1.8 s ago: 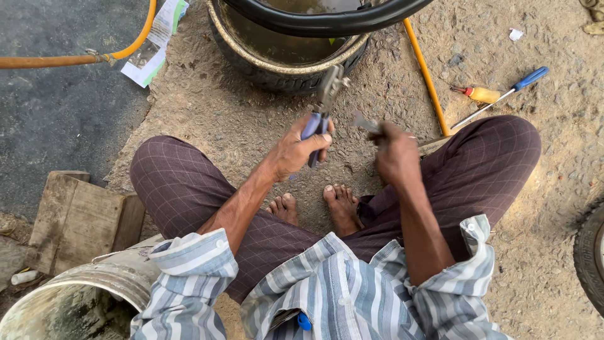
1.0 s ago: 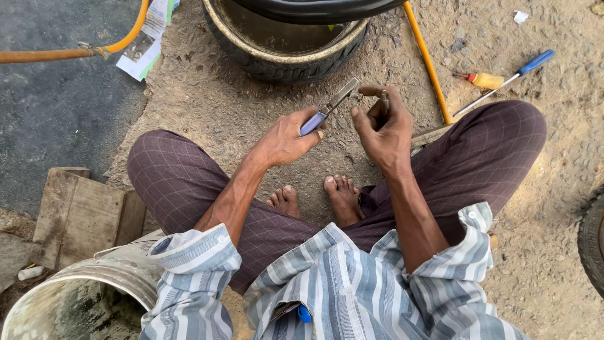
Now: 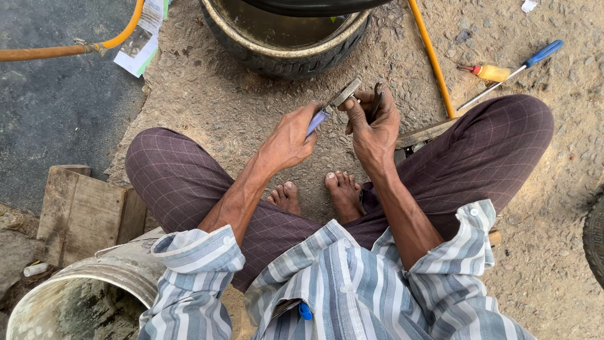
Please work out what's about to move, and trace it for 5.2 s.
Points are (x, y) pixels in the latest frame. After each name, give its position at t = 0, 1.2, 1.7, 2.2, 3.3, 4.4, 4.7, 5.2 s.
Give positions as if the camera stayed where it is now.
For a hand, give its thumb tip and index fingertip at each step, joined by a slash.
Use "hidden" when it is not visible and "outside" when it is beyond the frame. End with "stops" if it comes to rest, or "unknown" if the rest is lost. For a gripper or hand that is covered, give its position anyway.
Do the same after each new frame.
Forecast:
pliers with purple handles: (327, 109) (317, 101) (319, 106) (317, 103) (303, 85) (334, 118) (335, 123) (316, 99)
small open-ended wrench: (375, 104) (390, 114) (388, 112) (381, 107) (332, 92) (370, 101) (385, 84) (442, 46)
small metal valve stem: (353, 98) (350, 95) hidden hidden hidden (364, 104) (367, 113) (347, 79)
left hand: (312, 133)/(322, 105) (310, 119)/(308, 95) (312, 122)/(314, 100) (312, 117)/(310, 96) (306, 103)/(305, 97) (325, 139)/(327, 138) (319, 139)/(324, 138) (306, 125)/(306, 112)
right hand: (348, 102)/(355, 99) (399, 115)/(390, 107) (399, 109)/(387, 106) (391, 102)/(378, 100) (329, 109)/(333, 87) (363, 102)/(359, 105) (394, 60)/(365, 55) (431, 61)/(439, 60)

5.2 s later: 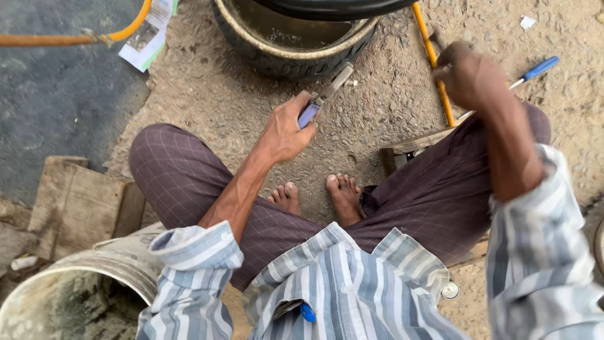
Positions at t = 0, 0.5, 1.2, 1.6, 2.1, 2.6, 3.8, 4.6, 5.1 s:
pliers with purple handles: (320, 101) (313, 93) (312, 93) (311, 94) (306, 91) (306, 83) (313, 88) (312, 89) (303, 92)
small open-ended wrench: (444, 55) (391, 91) (380, 88) (370, 90) (356, 88) (332, 75) (378, 78) (378, 79) (359, 88)
small metal valve stem: (351, 83) (354, 79) hidden hidden hidden (329, 57) hidden hidden hidden
left hand: (310, 126)/(310, 114) (308, 112)/(306, 88) (310, 113)/(305, 89) (307, 108)/(300, 89) (302, 105)/(293, 88) (306, 109)/(299, 98) (311, 104)/(303, 80) (307, 110)/(301, 79) (300, 108)/(292, 84)
right hand: (433, 69)/(440, 68) (403, 87)/(393, 82) (390, 84)/(381, 80) (380, 91)/(363, 84) (363, 96)/(356, 82) (321, 84)/(322, 80) (387, 73)/(376, 64) (389, 75)/(382, 70) (370, 90)/(360, 91)

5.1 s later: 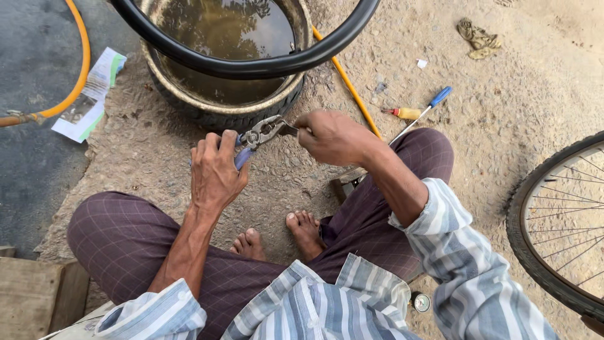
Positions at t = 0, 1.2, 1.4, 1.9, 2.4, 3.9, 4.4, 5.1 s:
pliers with purple handles: (247, 142) (251, 132) (239, 117) (240, 131) (243, 134) (242, 139) (232, 121) (270, 138)
small open-ended wrench: (296, 132) (270, 130) (281, 141) (301, 113) (299, 112) (272, 136) (301, 125) (320, 128)
small metal valve stem: hidden hidden hidden (273, 106) hidden hidden (248, 94) (289, 119)
left hand: (247, 156)/(235, 136) (252, 164)/(240, 146) (243, 150)/(233, 140) (243, 150)/(229, 128) (247, 153)/(233, 130) (245, 155)/(234, 140) (244, 148)/(222, 134) (272, 169)/(269, 152)
right hand: (305, 134)/(298, 134) (261, 144)/(275, 125) (271, 154)/(282, 138) (309, 112)/(301, 105) (305, 107)/(301, 101) (271, 146)/(269, 134) (300, 137)/(300, 129) (291, 123)/(295, 116)

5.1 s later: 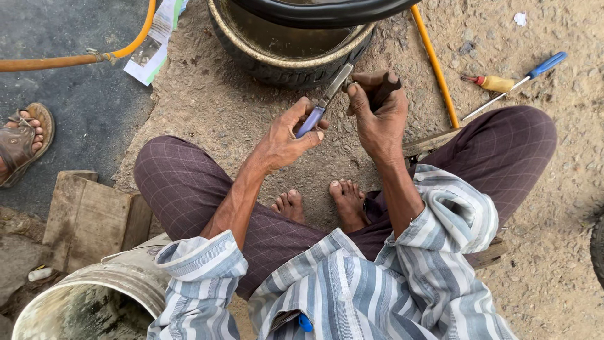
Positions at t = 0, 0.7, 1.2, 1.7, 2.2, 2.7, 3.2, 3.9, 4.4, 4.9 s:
pliers with purple handles: (324, 102) (321, 103) (313, 95) (323, 108) (312, 99) (314, 103) (317, 106) (318, 103) (320, 104) (320, 113)
small open-ended wrench: (381, 96) (369, 99) (373, 93) (360, 103) (369, 99) (354, 113) (349, 116) (346, 118) (347, 118) (342, 109)
small metal valve stem: (347, 83) (339, 90) (328, 77) (339, 89) (332, 81) (329, 82) (333, 86) (333, 84) (336, 84) (334, 96)
left hand: (321, 136)/(320, 117) (311, 134)/(313, 110) (314, 128)/(325, 117) (318, 143)/(328, 133) (312, 129)/(320, 118) (319, 138)/(333, 119) (321, 139)/(331, 133) (322, 138)/(332, 129) (323, 140)/(335, 131) (324, 143)/(336, 142)
right hand: (349, 88)/(355, 80) (342, 94)/(346, 90) (346, 94)/(352, 84) (339, 96)/(344, 87) (352, 91)/(369, 85) (355, 104)/(348, 116) (349, 107)/(338, 120) (349, 109)/(337, 121) (350, 105)/(337, 117) (349, 115)/(343, 144)

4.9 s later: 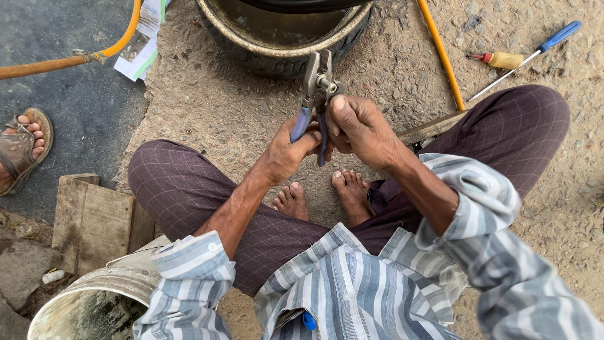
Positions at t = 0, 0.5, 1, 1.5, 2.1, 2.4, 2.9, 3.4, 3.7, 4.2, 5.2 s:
pliers with purple handles: (313, 102) (327, 110) (327, 103) (330, 107) (323, 104) (326, 103) (325, 112) stops
small open-ended wrench: (335, 97) (361, 99) (368, 105) (366, 104) (379, 88) (376, 82) (392, 73) (372, 87) (369, 88) (366, 89) (370, 81)
small metal valve stem: (327, 84) (344, 93) (349, 85) (348, 90) (348, 87) (347, 85) (368, 75) (345, 90) hidden hidden hidden
left hand: (319, 133)/(332, 132) (325, 142)/(334, 141) (325, 137)/(336, 115) (321, 143)/(335, 120) (305, 129)/(310, 82) (324, 135)/(321, 111) (324, 126)/(310, 131) (320, 136)/(318, 133) (327, 136)/(321, 132) (329, 131)/(318, 135) (336, 154)/(316, 130)
right hand: (341, 103)/(338, 134) (356, 116)/(367, 126) (349, 93)/(361, 85) (354, 96)/(359, 100) (351, 90)/(346, 96) (354, 84)/(349, 90) (371, 75)/(367, 81) (350, 91)/(351, 95) (347, 92)/(347, 99) (351, 89)/(350, 98) (348, 88)/(350, 88)

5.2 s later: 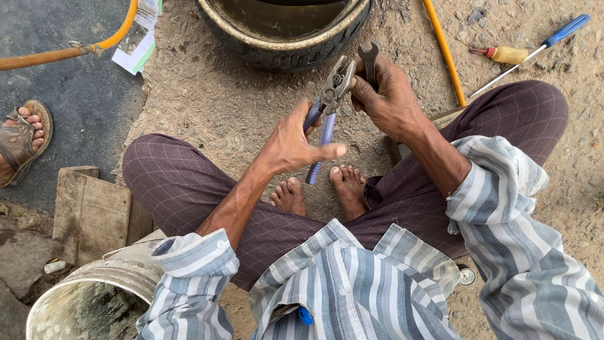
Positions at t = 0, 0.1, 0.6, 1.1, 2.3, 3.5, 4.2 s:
pliers with purple handles: (327, 105) (326, 105) (329, 98) (330, 96) (312, 86) (321, 112) (335, 103)
small open-ended wrench: (371, 73) (371, 73) (371, 74) (371, 72) (349, 89) (361, 91) (430, 13)
small metal valve stem: hidden hidden hidden hidden (330, 59) (340, 90) (355, 83)
left hand: (336, 148)/(315, 123) (336, 151)/(317, 121) (319, 131)/(315, 112) (323, 120)/(329, 116) (312, 132)/(329, 103) (322, 144)/(333, 134) (335, 137)/(342, 123)
right hand: (349, 80)/(350, 81) (348, 81)/(348, 80) (354, 80)/(353, 79) (356, 75)/(356, 73) (347, 79)/(342, 102) (360, 107)/(374, 102) (410, 28)/(406, 26)

